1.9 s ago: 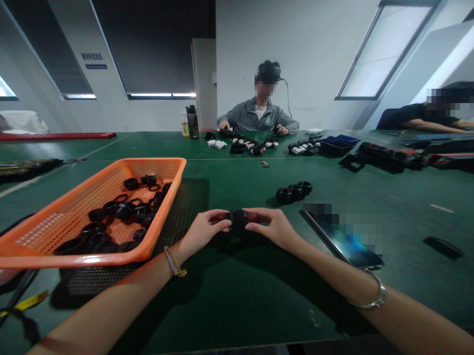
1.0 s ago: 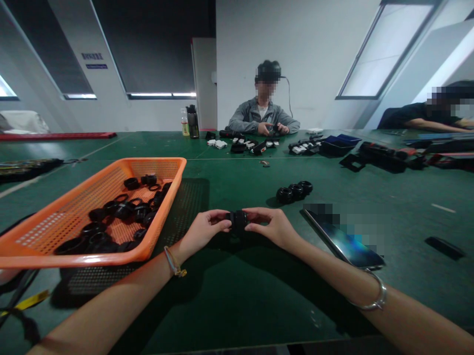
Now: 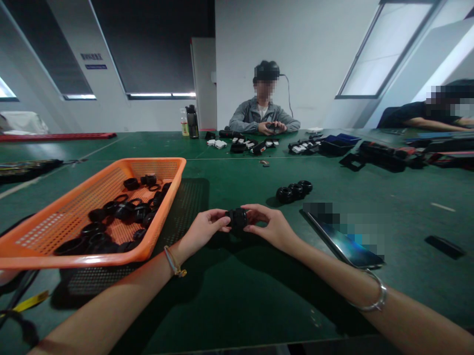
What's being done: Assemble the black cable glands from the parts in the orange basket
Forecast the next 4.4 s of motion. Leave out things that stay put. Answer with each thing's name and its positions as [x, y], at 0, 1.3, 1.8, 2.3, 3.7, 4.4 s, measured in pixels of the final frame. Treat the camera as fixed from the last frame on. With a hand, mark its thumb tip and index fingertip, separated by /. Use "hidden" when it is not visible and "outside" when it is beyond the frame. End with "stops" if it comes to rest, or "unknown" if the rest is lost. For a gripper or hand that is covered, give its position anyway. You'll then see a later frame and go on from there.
left hand: [233, 221]/[231, 215] [236, 224]/[239, 220] [236, 228]/[236, 226] [237, 236]/[236, 222] [237, 233]/[237, 227] [234, 239]/[235, 223]
right hand: [244, 230]/[238, 209] [245, 230]/[235, 214] [242, 232]/[235, 218] [241, 229]/[235, 228] [241, 234]/[233, 219] [241, 231]/[233, 224]

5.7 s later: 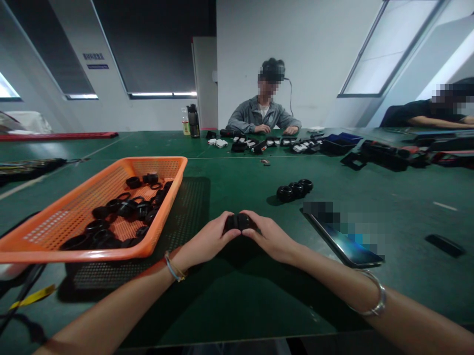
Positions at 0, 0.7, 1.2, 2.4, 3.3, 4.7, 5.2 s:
black cable gland: [239, 222] [238, 223] [237, 221] [240, 220] [238, 223] [259, 204] [271, 199]
left hand: [239, 230]/[239, 224] [238, 235]/[239, 217] [238, 230]/[239, 220] [236, 218]/[237, 214] [223, 209]/[234, 222] [236, 212]/[244, 210] unknown
right hand: [243, 230]/[236, 219] [240, 218]/[240, 229] [244, 231]/[230, 214] [241, 228]/[234, 215] [238, 228]/[234, 218] [253, 206]/[253, 199] [264, 199]/[269, 194]

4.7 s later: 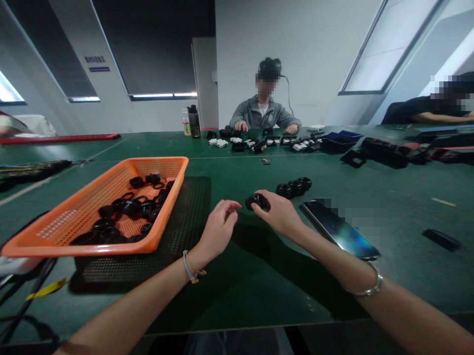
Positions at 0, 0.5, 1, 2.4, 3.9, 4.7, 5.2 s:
black cable gland: [258, 202] [270, 197] [277, 195] hidden [277, 198] stops
black cable gland cap nut: hidden hidden hidden hidden [253, 205] [244, 209] [245, 208]
right hand: [253, 204]/[253, 197] [263, 198]/[268, 192] [269, 197]/[277, 188] [261, 200]/[262, 193] [252, 198]/[248, 206] [247, 217]/[242, 201] [247, 220]/[239, 198]

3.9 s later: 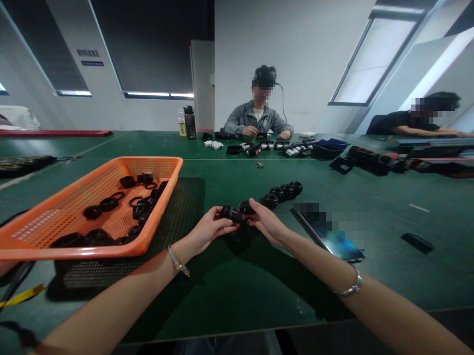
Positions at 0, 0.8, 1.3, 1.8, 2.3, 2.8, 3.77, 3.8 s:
black cable gland cap nut: [247, 207] [238, 211] stops
left hand: [231, 223]/[228, 212] [235, 221]/[233, 212] [228, 214]/[229, 209] stops
right hand: [246, 200]/[241, 208] [241, 219]/[236, 203] [240, 222]/[233, 200] [240, 223]/[236, 199] [241, 224]/[235, 203] stops

